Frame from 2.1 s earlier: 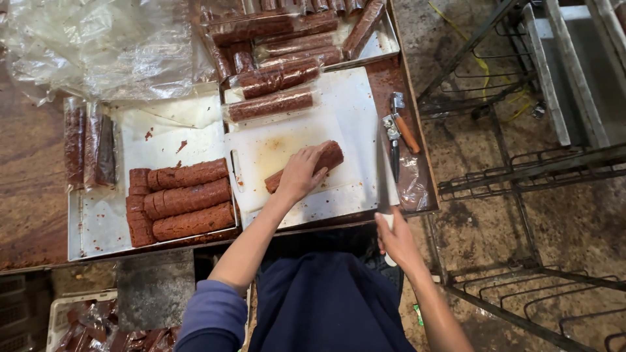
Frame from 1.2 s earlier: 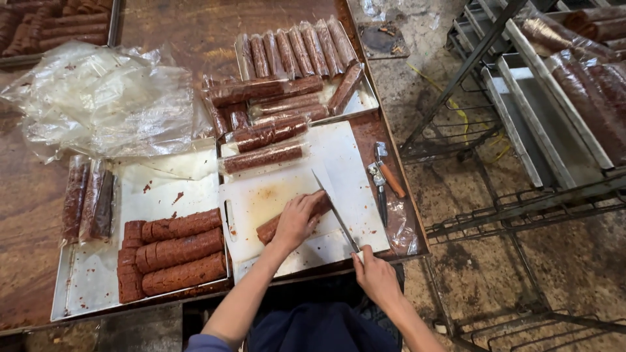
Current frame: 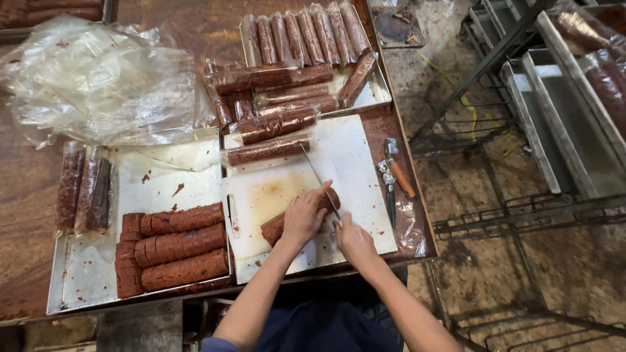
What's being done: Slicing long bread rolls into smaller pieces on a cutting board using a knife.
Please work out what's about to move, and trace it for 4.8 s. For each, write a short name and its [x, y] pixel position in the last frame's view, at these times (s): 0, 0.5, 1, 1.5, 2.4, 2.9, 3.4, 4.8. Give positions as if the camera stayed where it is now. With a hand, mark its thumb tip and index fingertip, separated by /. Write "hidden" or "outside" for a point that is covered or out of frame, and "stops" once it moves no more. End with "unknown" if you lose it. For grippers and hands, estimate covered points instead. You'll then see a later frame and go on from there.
long knife with white handle: [323, 188] [338, 224] [334, 224] [310, 186] [325, 229] [314, 206] [336, 253] [305, 204]
left hand: [324, 209]/[330, 181] [319, 214]/[328, 188] [318, 218]/[327, 195] [316, 214]/[325, 191] [307, 224]/[318, 196] [308, 220]/[316, 194] [302, 228]/[309, 199] [303, 223]/[313, 200]
right hand: [334, 224]/[343, 225] [349, 260]/[361, 260] [346, 267]/[360, 265] [323, 225]/[332, 225] [338, 271]/[351, 272] [322, 249]/[332, 246] [349, 294]/[362, 295] [320, 245]/[330, 244]

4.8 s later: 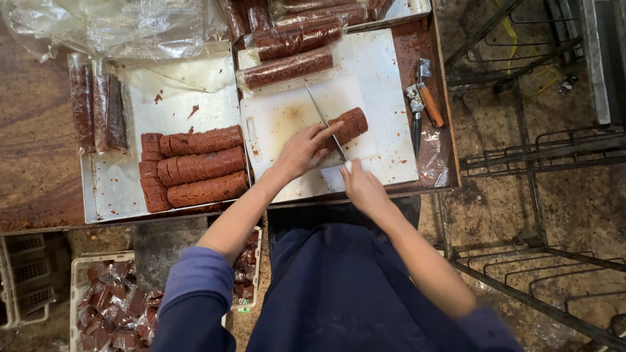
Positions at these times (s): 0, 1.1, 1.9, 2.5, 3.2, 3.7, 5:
long knife with white handle: [330, 130] [343, 169] [340, 177] [340, 173] [333, 169] [325, 163] [319, 167]
left hand: [327, 150]/[339, 124] [321, 152]/[329, 130] [319, 150]/[320, 122] [315, 160]/[320, 138] [316, 160]/[324, 140] [313, 157]/[316, 136] [307, 160]/[307, 140]
right hand: [344, 172]/[353, 173] [358, 212]/[369, 213] [350, 208]/[360, 207] [359, 216]/[368, 218] [349, 207]/[360, 207] [338, 201]/[349, 201] [332, 200]/[345, 198]

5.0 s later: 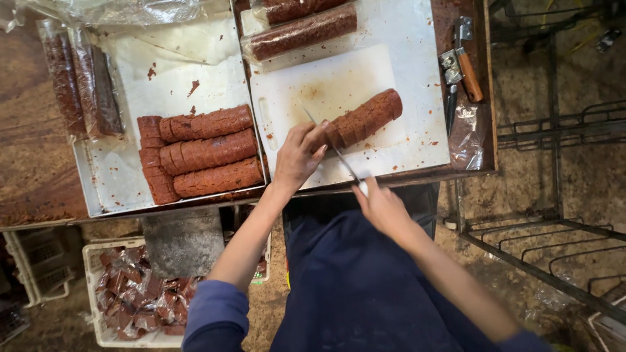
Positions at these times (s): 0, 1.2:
long knife with white handle: [338, 154] [347, 170]
left hand: [326, 146]/[327, 125] [327, 157]/[326, 140]
right hand: [354, 191]/[366, 187] [371, 214]/[383, 217]

